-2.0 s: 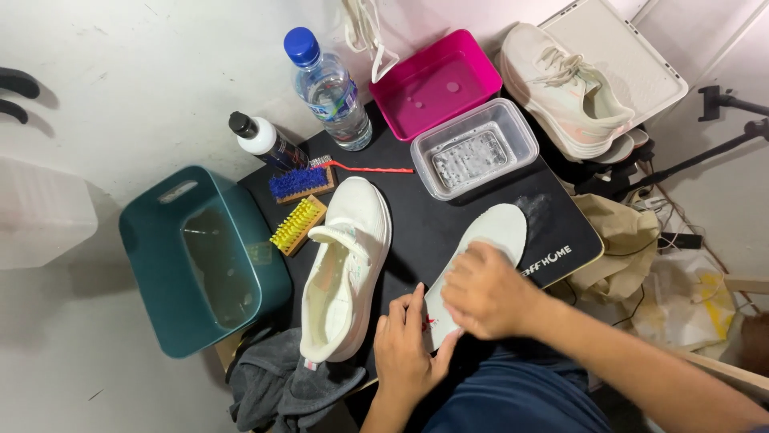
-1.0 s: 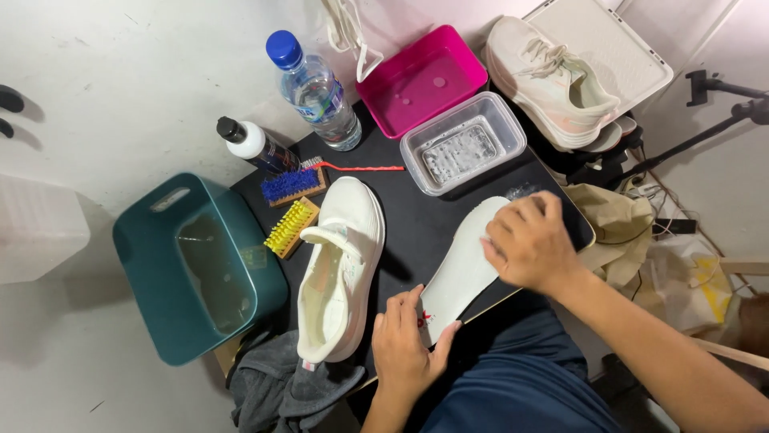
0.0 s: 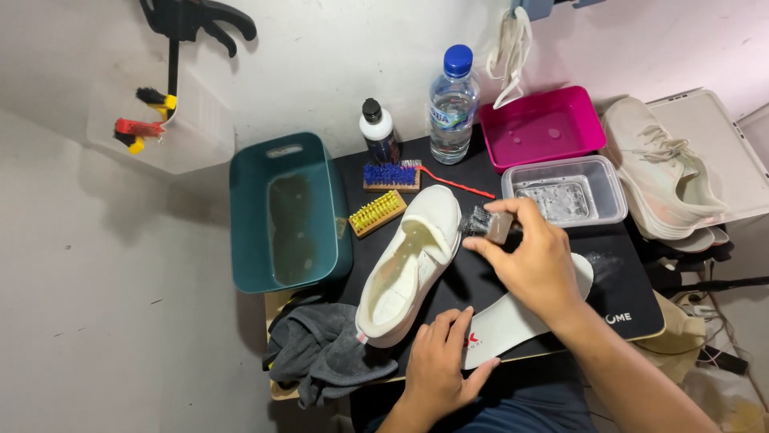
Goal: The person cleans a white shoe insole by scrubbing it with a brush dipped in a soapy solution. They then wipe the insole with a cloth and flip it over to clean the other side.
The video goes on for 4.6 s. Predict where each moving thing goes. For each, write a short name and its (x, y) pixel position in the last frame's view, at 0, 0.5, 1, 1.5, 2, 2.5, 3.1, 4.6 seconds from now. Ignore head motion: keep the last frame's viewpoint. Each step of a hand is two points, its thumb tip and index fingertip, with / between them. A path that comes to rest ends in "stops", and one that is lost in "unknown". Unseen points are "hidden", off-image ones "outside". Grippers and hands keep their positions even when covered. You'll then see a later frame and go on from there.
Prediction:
wooden brush with black bristles: (488, 224) (471, 201) (485, 208) stops
yellow and gray cloth: (276, 349) (276, 349) (276, 349) (270, 346) (279, 358) (175, 389) (547, 354) (566, 266)
dark gray cloth: (327, 351) (327, 351) (327, 351) (329, 351) (324, 342) (320, 336) (335, 351) (335, 351)
left hand: (496, 358)/(468, 311) (491, 357)/(463, 308) (350, 363)/(340, 353) (276, 349)/(265, 327) (283, 350)/(263, 360) (154, 385)/(136, 366) (471, 362)/(458, 345) (484, 356)/(480, 336)
right hand: (468, 244)/(496, 212) (464, 228)/(487, 192) (466, 294)/(491, 268) outside/(370, 420) (337, 388)/(307, 372) (335, 380)/(307, 345) (539, 352)/(553, 345) (573, 277)/(562, 250)

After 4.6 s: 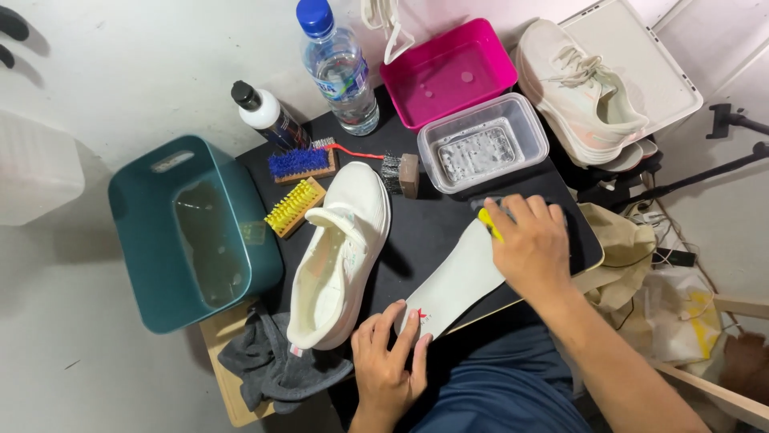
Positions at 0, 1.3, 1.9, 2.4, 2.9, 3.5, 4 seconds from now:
yellow and gray cloth: (496, 218) (479, 271) (522, 258) (496, 316) (487, 322) (208, 423) (246, 350)
left hand: (425, 334)/(416, 315) (428, 341)/(420, 321) (428, 336)/(421, 318) (434, 343)/(421, 320) (503, 392)/(440, 298) (238, 418)/outside (244, 377)/(190, 378)
right hand: (505, 227)/(487, 202) (456, 284)/(452, 264) (496, 263)/(496, 249) (488, 320)/(487, 330) (512, 296)/(482, 269) (477, 284)/(484, 267) (438, 334)/(438, 309)

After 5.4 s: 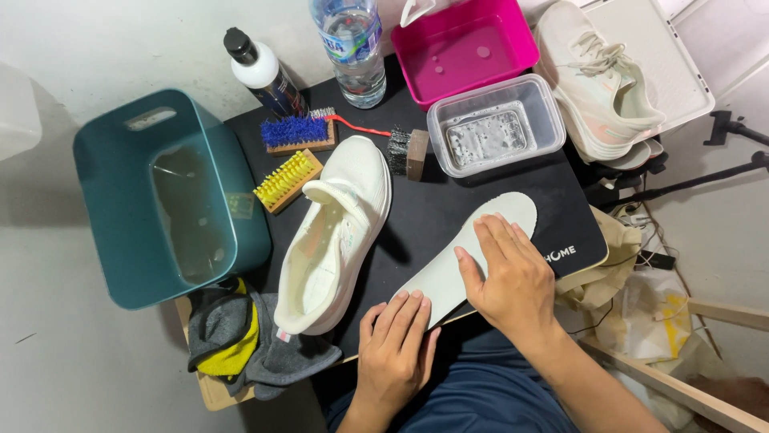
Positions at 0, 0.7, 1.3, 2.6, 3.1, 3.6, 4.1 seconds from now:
white insole with red logo and orange underside: (458, 262) (478, 261) (497, 262) (506, 303) (474, 314) (470, 299) (506, 253)
left hand: (437, 327)/(428, 302) (434, 310)/(422, 284) (441, 330)/(452, 329) (421, 276)/(427, 306) (460, 252)/(455, 253) (427, 229)/(438, 272) (482, 286)/(462, 245)
right hand: (461, 248)/(474, 223) (521, 219)/(543, 228) (595, 232)/(572, 239) (498, 304)/(501, 250) (472, 292)/(478, 290) (473, 288)/(495, 304) (520, 250)/(519, 218)

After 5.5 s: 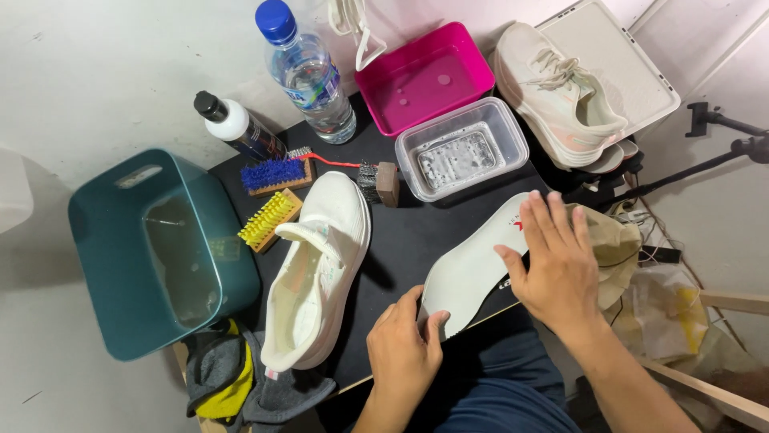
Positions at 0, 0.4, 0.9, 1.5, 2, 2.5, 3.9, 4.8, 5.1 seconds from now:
white insole with red logo and orange underside: (481, 265) (469, 265) (456, 284) (456, 277) (456, 284) (442, 298) (451, 274) stops
wooden brush with black bristles: (380, 183) (380, 183) (380, 183) (380, 183) (380, 183) (372, 191) (473, 294) (456, 317) (473, 287)
left hand: (442, 312)/(420, 290) (403, 299)/(401, 294) (364, 421)/(353, 402) (229, 390)/(183, 384) (275, 398)/(270, 391) (399, 335)/(378, 312) (434, 320)/(409, 289) (437, 323)/(412, 284) (438, 322)/(413, 283)
right hand: (498, 245)/(523, 201) (533, 223)/(541, 217) (508, 237)/(521, 215) (503, 234)/(514, 214) (499, 241)/(515, 220) (369, 222)/(358, 171) (463, 311)/(469, 280) (439, 333)/(449, 307) (459, 295)/(472, 272)

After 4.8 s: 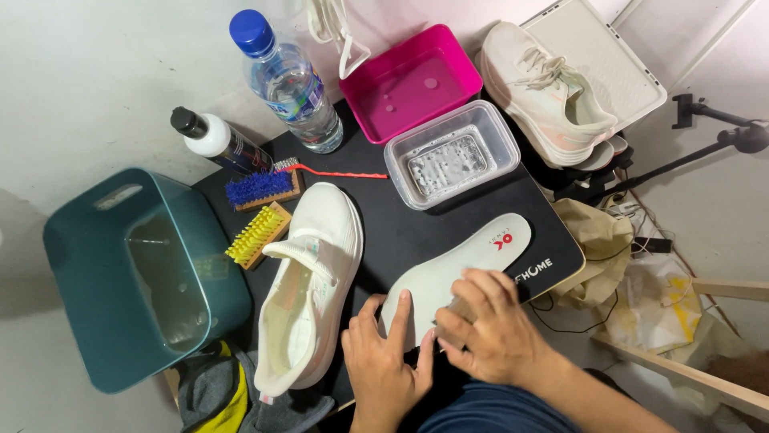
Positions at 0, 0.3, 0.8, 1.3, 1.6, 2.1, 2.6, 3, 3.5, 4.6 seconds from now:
wooden brush with black bristles: (452, 322) (468, 290) (472, 285) (446, 314) (505, 211) (529, 200) (526, 223) (460, 296) (465, 284) (500, 246)
right hand: (435, 341)/(444, 314) (454, 301)/(466, 277) (460, 289)/(474, 267) (435, 318)/(447, 292) (489, 220)/(507, 195) (520, 206)/(534, 189) (516, 230)/(529, 216) (449, 313)/(454, 290) (455, 300)/(462, 277) (485, 257)/(499, 245)

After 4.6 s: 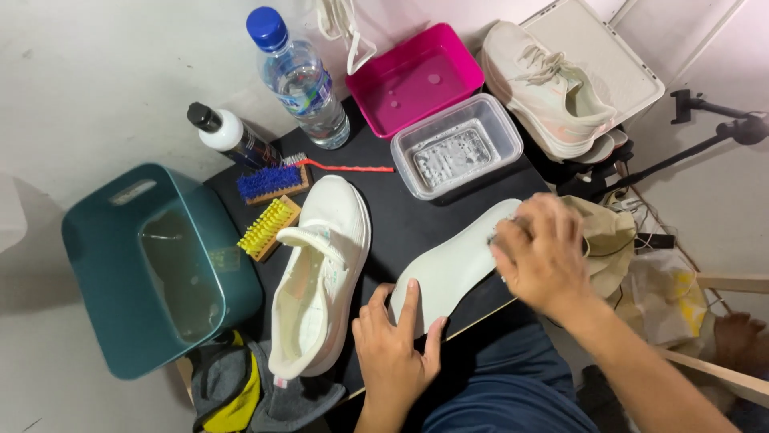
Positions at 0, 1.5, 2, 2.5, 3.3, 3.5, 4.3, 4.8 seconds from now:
white insole with red logo and orange underside: (457, 265) (454, 272) (461, 262) (460, 263) (468, 263) (466, 262) (458, 271) (453, 283)
wooden brush with black bristles: (507, 236) (494, 214) (486, 280) (481, 288) (565, 214) (547, 238) (526, 193) (345, 146)
left hand: (441, 317)/(413, 282) (443, 322)/(411, 288) (448, 322)/(418, 287) (448, 320)/(418, 285) (448, 321)/(418, 286) (449, 319)/(417, 283) (440, 325)/(408, 293) (438, 334)/(405, 302)
right hand: (494, 245)/(508, 232) (481, 230)/(486, 204) (461, 309)/(465, 283) (463, 308)/(465, 284) (553, 219)/(564, 203) (526, 232)/(537, 223) (557, 225)/(536, 165) (344, 173)/(347, 133)

